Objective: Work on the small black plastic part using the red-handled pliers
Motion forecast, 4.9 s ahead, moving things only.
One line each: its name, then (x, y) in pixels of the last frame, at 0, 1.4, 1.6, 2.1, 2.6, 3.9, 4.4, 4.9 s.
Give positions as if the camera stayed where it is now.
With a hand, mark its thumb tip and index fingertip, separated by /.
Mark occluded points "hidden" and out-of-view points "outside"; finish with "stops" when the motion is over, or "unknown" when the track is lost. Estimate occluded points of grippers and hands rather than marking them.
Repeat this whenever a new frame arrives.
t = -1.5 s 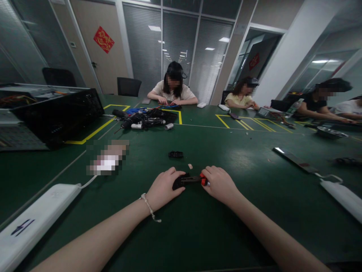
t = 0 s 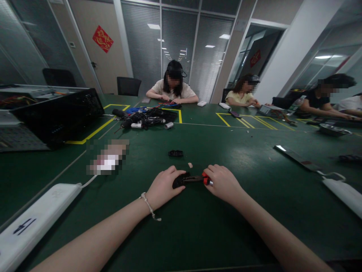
red-handled pliers: (203, 178) (208, 173) (206, 173) (206, 170) (207, 171) stops
right hand: (207, 182)/(205, 175) (211, 176)/(208, 170) (208, 175)/(206, 170) (208, 173)/(207, 168) (205, 176)/(208, 169) (190, 183)/(187, 184) (189, 183)/(187, 185) (193, 179)/(192, 180)

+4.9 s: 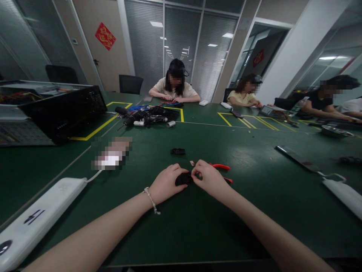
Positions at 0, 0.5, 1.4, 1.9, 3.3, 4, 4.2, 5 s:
right hand: (195, 176)/(193, 177) (201, 175)/(197, 176) (193, 178)/(189, 181) (192, 179)/(190, 181) (191, 182)/(188, 179) (202, 172)/(197, 170) (202, 171)/(198, 171) (212, 175)/(209, 162)

